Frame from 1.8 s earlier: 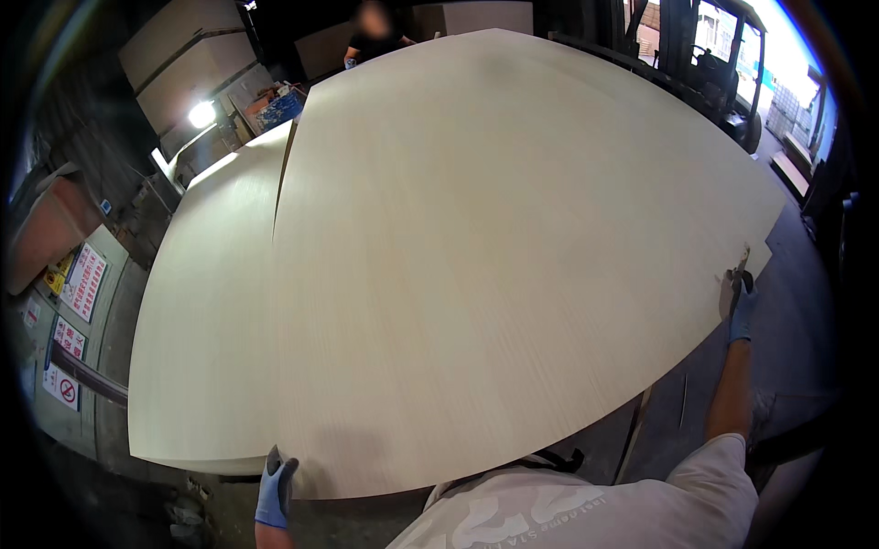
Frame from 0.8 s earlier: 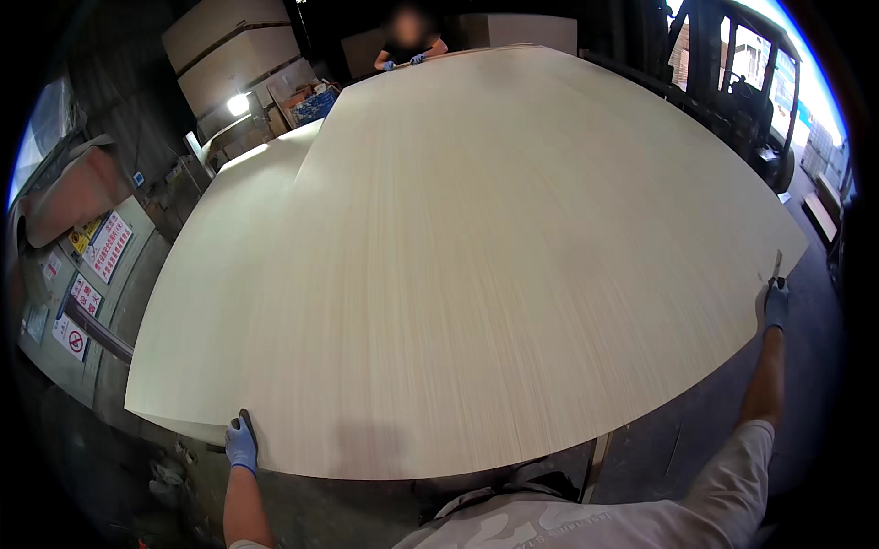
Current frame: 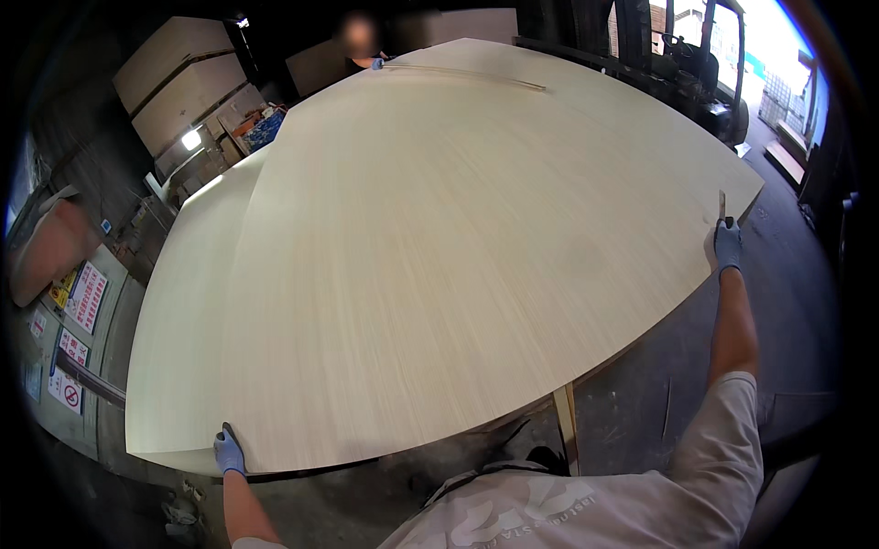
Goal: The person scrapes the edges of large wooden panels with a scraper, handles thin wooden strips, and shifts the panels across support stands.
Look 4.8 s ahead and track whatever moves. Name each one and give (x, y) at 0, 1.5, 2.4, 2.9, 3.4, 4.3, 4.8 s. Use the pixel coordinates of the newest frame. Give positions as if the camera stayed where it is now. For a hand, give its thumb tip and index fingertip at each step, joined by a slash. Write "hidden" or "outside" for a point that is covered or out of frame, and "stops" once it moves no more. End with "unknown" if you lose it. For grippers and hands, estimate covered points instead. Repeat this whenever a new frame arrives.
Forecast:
large pale wooden panel: (439, 213) (405, 225) (433, 251) (483, 134) (206, 275) (233, 353) (237, 375)
small metal scraper: (722, 209) (716, 212) hidden hidden hidden (272, 349) (245, 352)
left hand: (221, 427)/(228, 439) (219, 436)/(218, 446) (241, 463)/(245, 466) (393, 420)/(406, 423) (355, 409)/(369, 408) (254, 458)/(251, 453) (225, 455)/(226, 449)
right hand: (720, 220)/(719, 224) (714, 226)/(713, 232) (676, 317)/(691, 294) unknown

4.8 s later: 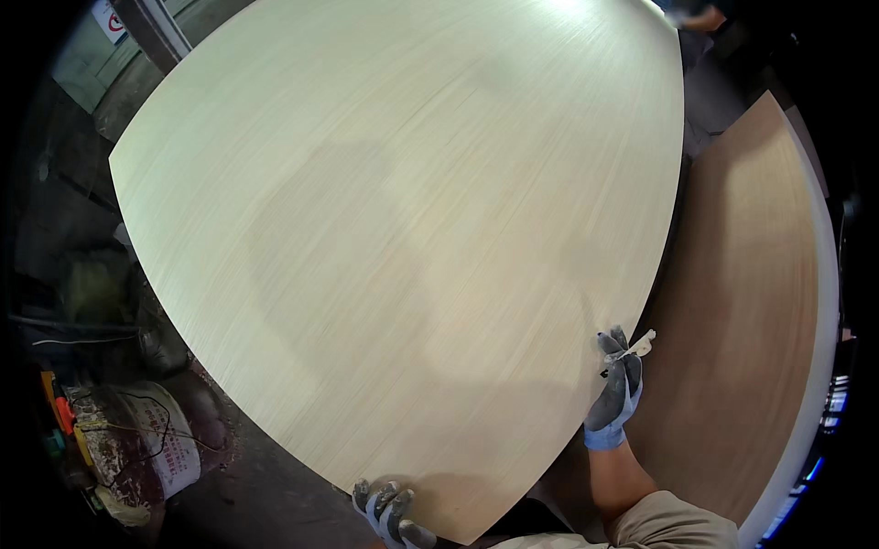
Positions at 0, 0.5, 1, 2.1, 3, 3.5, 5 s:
large pale wooden panel: (433, 185) (436, 133) (397, 119) (620, 97) stops
small metal scraper: (632, 350) (605, 294) (594, 286) (323, 135) outside outside hidden
left hand: (401, 515)/(402, 486) (447, 487)/(433, 461) (407, 451)/(409, 412) (182, 118)/(169, 113) (361, 443)/(356, 407) outside outside
right hand: (617, 361)/(608, 341) (599, 311)/(597, 294) (597, 306)/(593, 300) (326, 148)/(334, 142) outside outside unknown

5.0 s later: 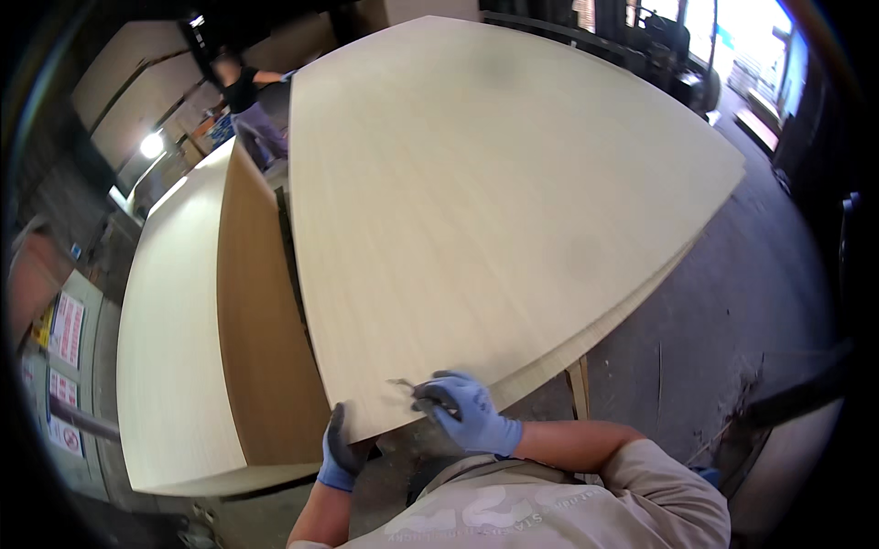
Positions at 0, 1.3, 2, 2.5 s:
large pale wooden panel: (474, 178) (337, 205) (307, 236) (338, 220)
small metal scraper: (416, 390) (528, 309) (593, 288) (648, 263)
left hand: (348, 414)/(358, 397) (324, 427)/(344, 419) (295, 471)/(314, 471) (234, 449)/(228, 457)
right hand: (431, 405)/(426, 393) (530, 331)/(529, 320) (594, 298)/(590, 297) (642, 280)/(638, 275)

